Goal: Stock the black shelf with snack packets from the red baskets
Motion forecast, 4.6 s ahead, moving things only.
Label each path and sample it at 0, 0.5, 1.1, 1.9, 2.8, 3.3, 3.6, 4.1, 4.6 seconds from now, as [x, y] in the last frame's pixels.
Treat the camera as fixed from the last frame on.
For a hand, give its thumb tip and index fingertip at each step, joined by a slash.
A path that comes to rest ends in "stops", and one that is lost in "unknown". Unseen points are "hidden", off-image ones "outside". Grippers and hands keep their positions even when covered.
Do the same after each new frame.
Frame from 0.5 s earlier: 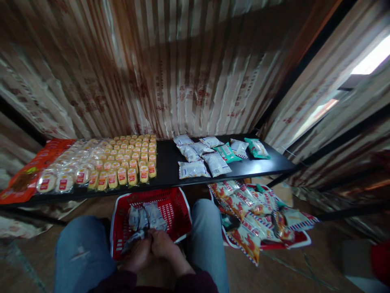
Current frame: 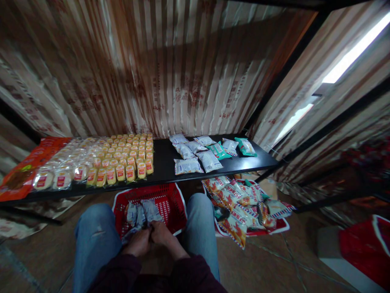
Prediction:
white snack packet with striped edges: [188, 166] [188, 166] [186, 163] [185, 165] [170, 174] [163, 189] [159, 204] [155, 213] [155, 216]
left hand: [151, 241]/[154, 234] [164, 197]/[170, 190] [179, 182]/[183, 171] [176, 182]/[181, 171] [162, 185]/[168, 178] [156, 192]/[161, 188] [155, 201]/[159, 196] [150, 201]/[149, 197] [148, 205]/[145, 201]
right hand: [153, 233]/[149, 230] [171, 193]/[166, 185] [190, 170]/[192, 162] [188, 171]/[190, 164] [177, 182]/[174, 171] [168, 197]/[168, 185] [159, 214]/[163, 208] [159, 214]/[157, 217] [159, 214]/[156, 222]

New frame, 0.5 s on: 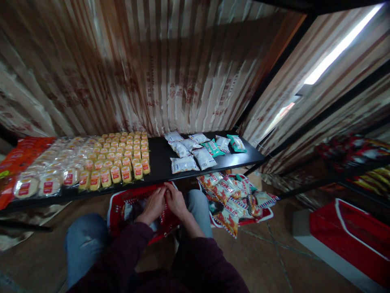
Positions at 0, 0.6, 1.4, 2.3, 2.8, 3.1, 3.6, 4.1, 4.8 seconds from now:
white snack packet with striped edges: [184, 164] [182, 161] [181, 163] [167, 174] [160, 189] [157, 203] [153, 213] [153, 215] [151, 218]
left hand: [162, 197]/[167, 189] [176, 181]/[179, 169] [173, 181]/[177, 170] [160, 185]/[165, 178] [154, 193]/[158, 189] [153, 202]/[156, 196] [147, 201]/[146, 197] [146, 206]/[142, 201] [145, 222]/[142, 223]
right hand: [168, 193]/[163, 184] [186, 169]/[188, 161] [184, 169]/[186, 162] [173, 181]/[171, 170] [165, 196]/[165, 185] [158, 213]/[160, 207] [157, 214]/[155, 216] [157, 213]/[155, 221] [163, 215]/[162, 205]

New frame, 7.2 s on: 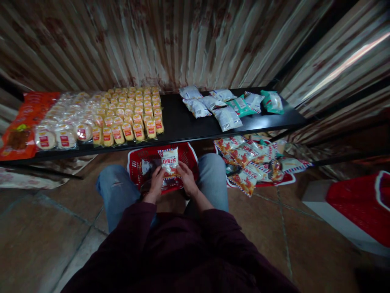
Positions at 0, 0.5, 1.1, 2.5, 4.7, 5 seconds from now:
white snack packet with striped edges: [169, 163] [173, 163] [177, 160] [184, 153] [182, 94] [178, 93]
left hand: [166, 168]/[166, 166] [170, 168]/[166, 164] [173, 161]/[174, 160] [180, 156]/[175, 149] [186, 98]/[181, 93] [181, 96]/[176, 95]
right hand: [177, 166]/[177, 162] [181, 166]/[181, 161] [181, 167]/[182, 160] [189, 161]/[192, 150] [186, 98]/[188, 92] [181, 99]/[183, 93]

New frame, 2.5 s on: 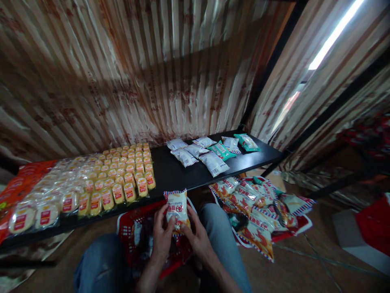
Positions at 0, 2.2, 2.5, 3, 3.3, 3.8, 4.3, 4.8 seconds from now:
white snack packet with striped edges: [177, 211] [168, 147] [164, 147] [160, 145] [157, 146] [157, 145] [157, 145] [157, 148]
left hand: [173, 217]/[167, 206] [172, 150]/[167, 147] [167, 150]/[163, 148] [163, 150]/[162, 149] [162, 150]/[160, 149] [161, 149]/[159, 149] [162, 150]/[161, 149] [169, 154]/[169, 149]
right hand: [182, 223]/[184, 206] [172, 150]/[173, 144] [168, 150]/[169, 145] [163, 148]/[165, 143] [161, 148]/[162, 143] [160, 148]/[163, 143] [162, 149]/[163, 144] [176, 149]/[173, 146]

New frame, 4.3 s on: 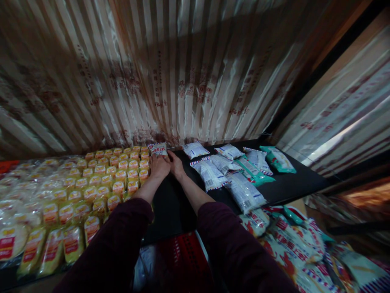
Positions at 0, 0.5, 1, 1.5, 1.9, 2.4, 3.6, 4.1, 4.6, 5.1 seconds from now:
white snack packet with striped edges: [210, 173] [210, 173] [201, 172] [190, 189] [183, 207] [190, 220] [193, 256] [182, 254] [180, 263] [183, 272]
left hand: [164, 160]/[163, 157] [175, 167]/[175, 159] [209, 184]/[214, 180] [197, 211]/[195, 202] [192, 241]/[190, 228] [195, 263]/[188, 237] outside/[188, 278] [179, 288]/[171, 269] [174, 287]/[171, 277] [178, 292]/[173, 277]
right hand: [165, 157]/[166, 150] [185, 162]/[181, 156] [209, 178]/[206, 171] [197, 212]/[197, 196] [193, 238]/[195, 217] [193, 268]/[198, 243] outside/[209, 290] outside/[194, 289] outside/[187, 282] outside/[184, 284]

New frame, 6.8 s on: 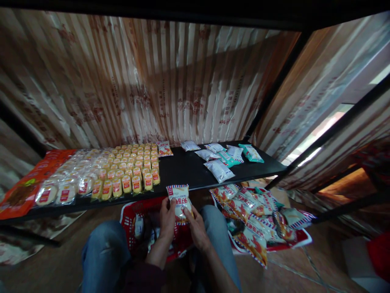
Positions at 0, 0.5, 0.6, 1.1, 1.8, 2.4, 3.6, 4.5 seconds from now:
white snack packet with striped edges: [179, 203] [182, 202] [181, 203] [181, 201] [180, 193] [173, 196] [181, 181] [174, 164]
right hand: [185, 209]/[182, 203] [188, 209]/[185, 201] [187, 209]/[185, 201] [186, 208]/[183, 200] [188, 207]/[186, 197] [187, 208]/[183, 198] [184, 194]/[186, 185] [177, 171]/[179, 167]

